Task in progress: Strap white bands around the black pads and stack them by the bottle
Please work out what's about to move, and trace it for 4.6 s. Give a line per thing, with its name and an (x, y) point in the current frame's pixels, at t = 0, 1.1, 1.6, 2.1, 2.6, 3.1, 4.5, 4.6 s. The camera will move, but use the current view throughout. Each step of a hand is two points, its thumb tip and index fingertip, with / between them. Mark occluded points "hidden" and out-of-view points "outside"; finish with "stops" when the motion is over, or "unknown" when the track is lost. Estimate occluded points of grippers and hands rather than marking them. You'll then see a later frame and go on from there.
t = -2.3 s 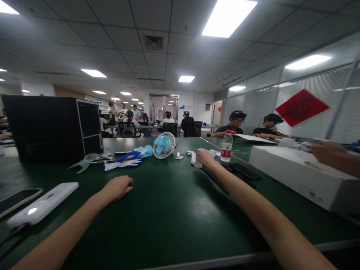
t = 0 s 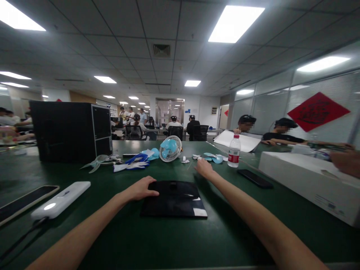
white three-tailed band: (197, 157) (204, 152) (176, 158) (171, 181) (172, 201) stops
left hand: (159, 194)/(158, 181) (158, 194)/(157, 182) (147, 160)/(149, 157) (153, 178)/(150, 185) (154, 201)/(148, 206) (152, 202)/(150, 203) (161, 204)/(172, 203) (161, 203)/(172, 203)
right hand: (194, 168)/(197, 164) (214, 156)/(214, 158) (200, 167)/(202, 172) (195, 183)/(199, 186) (197, 199)/(199, 201) (196, 203)/(198, 199) (179, 226)/(168, 216) (180, 227)/(168, 217)

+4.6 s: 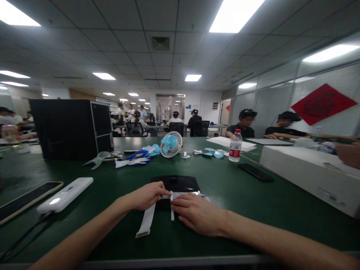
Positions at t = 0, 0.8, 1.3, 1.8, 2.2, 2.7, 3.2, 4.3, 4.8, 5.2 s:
glossy black pad: (175, 191) (175, 191) (175, 191) (173, 191) (178, 189) (228, 174) (232, 177) (237, 177) stops
white three-tailed band: (172, 197) (172, 195) (172, 196) (172, 195) (175, 191) (221, 168) (223, 170) (225, 167) (215, 144) (199, 155)
left hand: (162, 197)/(173, 197) (161, 197)/(170, 199) (158, 197)/(160, 197) (149, 178)/(151, 180) (142, 175)/(142, 176) (144, 179)/(144, 179) (144, 180)/(144, 180) (141, 186)/(140, 185) stops
right hand: (180, 219)/(169, 210) (186, 205)/(177, 200) (203, 204)/(194, 200) (178, 182)/(173, 176) (179, 178)/(178, 177) (229, 166)/(231, 168) (234, 169)/(237, 171) (235, 168)/(236, 172) (216, 148)/(216, 150) (199, 163)/(202, 163)

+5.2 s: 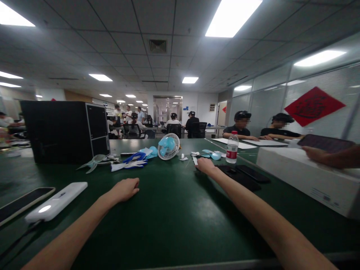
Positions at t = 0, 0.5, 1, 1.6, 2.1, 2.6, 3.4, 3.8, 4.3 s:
glossy black pad: (235, 178) (230, 179) (230, 178) (204, 180) (174, 201) stops
white three-tailed band: (195, 159) (196, 161) (196, 161) (196, 161) (196, 161) (196, 161) (197, 161) (203, 150) (161, 168)
left hand: (138, 190)/(137, 189) (138, 190)/(137, 190) (138, 190)/(137, 190) (138, 190)/(137, 189) (150, 185)/(149, 179) (156, 195)/(154, 180) (155, 197)/(153, 183) (155, 196)/(153, 183) (143, 162)/(149, 165)
right hand: (197, 165)/(199, 165) (229, 171)/(230, 170) (232, 169)/(234, 167) (205, 164)/(205, 163) (173, 187)/(172, 185) (190, 170)/(193, 167) (206, 165)/(206, 166) (214, 151)/(215, 154) (194, 168)/(196, 172)

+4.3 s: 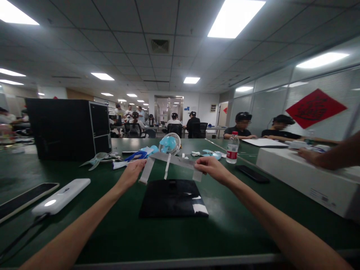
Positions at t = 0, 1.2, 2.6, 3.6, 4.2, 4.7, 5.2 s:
glossy black pad: (173, 199) (173, 199) (173, 199) (173, 196) (181, 191) (228, 176) (231, 179)
white three-tailed band: (170, 159) (174, 201) (174, 202) (173, 200) (177, 190) (217, 171) (218, 172)
left hand: (146, 159)/(151, 163) (154, 201)/(146, 205) (157, 202)/(170, 203) (152, 189)/(154, 190) (137, 181)/(137, 181) (138, 183)/(138, 183) (137, 184)/(138, 184)
right hand: (195, 166)/(197, 170) (198, 199)/(202, 202) (178, 217)/(166, 209) (182, 191)/(176, 184) (183, 178)/(182, 177) (232, 170)/(234, 171) (234, 169)/(238, 170)

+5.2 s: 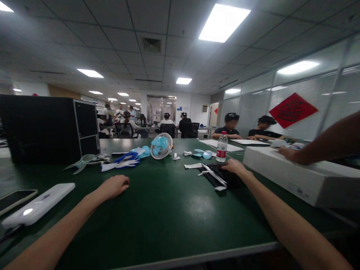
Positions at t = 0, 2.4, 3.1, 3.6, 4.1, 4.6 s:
glossy black pad: (220, 176) (220, 177) (212, 180) (161, 198) stops
white three-tailed band: (208, 170) (197, 156) stops
left hand: (127, 186)/(128, 185) (130, 187)/(131, 185) (131, 186)/(132, 185) (141, 185)/(141, 178) (145, 196)/(146, 182) (146, 194)/(147, 181)
right hand: (223, 166)/(226, 168) (211, 161)/(212, 159) (213, 171)/(213, 170) (162, 186)/(161, 183) (175, 166)/(176, 165) unknown

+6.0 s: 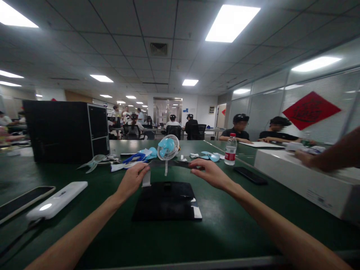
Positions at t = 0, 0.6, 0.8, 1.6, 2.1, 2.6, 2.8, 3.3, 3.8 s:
white three-tailed band: (168, 163) (167, 202) stops
left hand: (150, 167)/(152, 167) (150, 201)/(142, 205) (149, 206)/(142, 209) (149, 206)/(159, 202) (153, 207)/(169, 208) (154, 208)/(168, 209) (156, 207)/(167, 209) (153, 206)/(159, 207) (149, 207)/(151, 207)
right hand: (193, 170)/(188, 167) (193, 200)/(192, 200) (191, 201)/(189, 201) (190, 204)/(189, 202) (180, 210)/(167, 211) (178, 226)/(162, 224) (176, 221)/(162, 220) (178, 214)/(171, 212) (194, 206)/(193, 209)

